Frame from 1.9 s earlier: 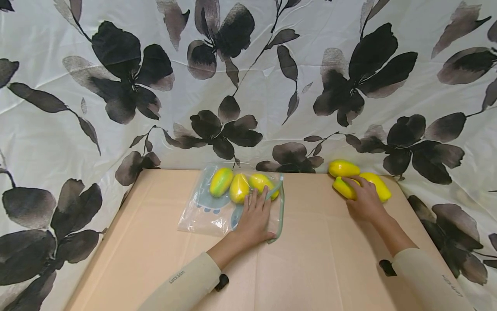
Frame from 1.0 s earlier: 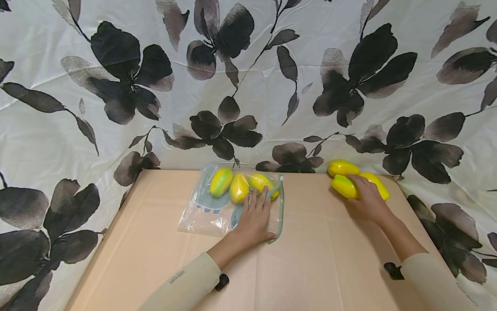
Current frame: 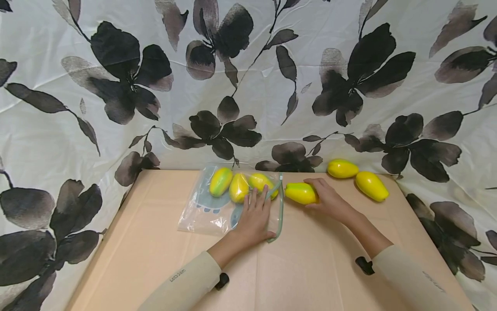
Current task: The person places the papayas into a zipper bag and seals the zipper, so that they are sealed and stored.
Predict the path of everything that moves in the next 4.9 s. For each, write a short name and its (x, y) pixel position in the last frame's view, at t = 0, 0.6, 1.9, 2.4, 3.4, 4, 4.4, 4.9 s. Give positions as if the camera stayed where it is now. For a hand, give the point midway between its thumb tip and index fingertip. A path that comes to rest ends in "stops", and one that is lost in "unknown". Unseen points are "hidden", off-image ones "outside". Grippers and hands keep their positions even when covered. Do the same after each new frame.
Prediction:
yellow papaya: (301, 194) (288, 198) (267, 207) (258, 213) (256, 209) stops
right hand: (305, 194) (294, 199) (278, 210) (270, 215) (308, 193) (366, 176) (377, 180) (376, 186)

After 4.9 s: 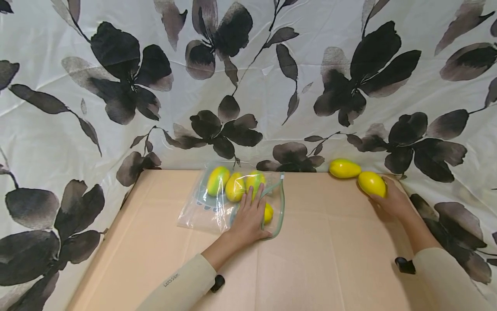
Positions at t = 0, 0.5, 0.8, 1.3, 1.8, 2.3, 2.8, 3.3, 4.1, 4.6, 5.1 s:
yellow papaya: (373, 185) (375, 186) (369, 184) (334, 191) (306, 205) (290, 209) (278, 212) (271, 212) (257, 213) stops
right hand: (379, 186) (380, 187) (374, 185) (337, 192) (309, 204) (293, 210) (280, 212) (281, 212) (271, 217) (277, 214) (301, 198)

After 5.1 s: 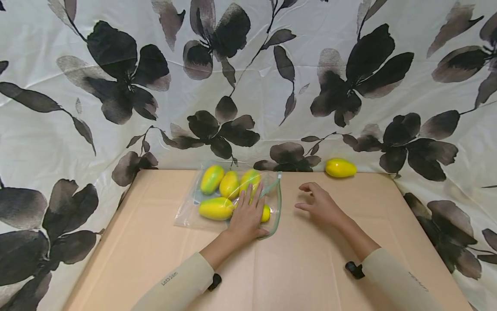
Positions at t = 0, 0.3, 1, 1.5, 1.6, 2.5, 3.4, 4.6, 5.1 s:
yellow papaya: (340, 168) (340, 168) (339, 168) (339, 171) (339, 172) (335, 184) (303, 203) (274, 210) (270, 212)
right hand: (298, 197) (322, 178) (341, 169) (342, 171) (343, 172) (336, 185) (308, 203) (276, 211) (278, 207)

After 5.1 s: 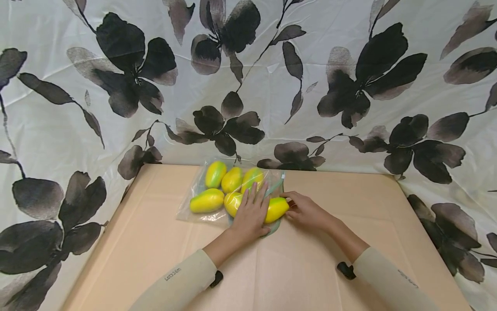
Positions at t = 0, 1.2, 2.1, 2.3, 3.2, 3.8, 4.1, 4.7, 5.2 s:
yellow papaya: (273, 210) (266, 200) stops
left hand: (269, 213) (269, 214) (271, 215) (271, 215) (269, 183) (279, 167) (280, 169) (278, 165) (273, 160)
right hand: (281, 205) (279, 195) (284, 178) (284, 180) (284, 178) (283, 176) (283, 176) (282, 190) (282, 212)

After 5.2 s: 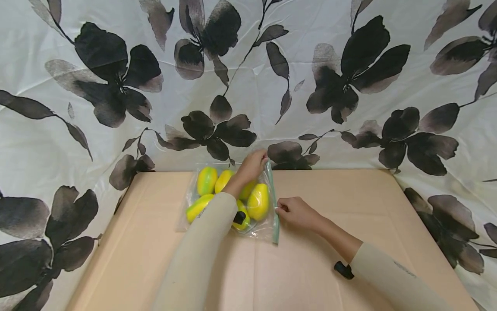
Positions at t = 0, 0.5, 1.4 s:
right hand: (277, 214) (284, 233) (282, 195)

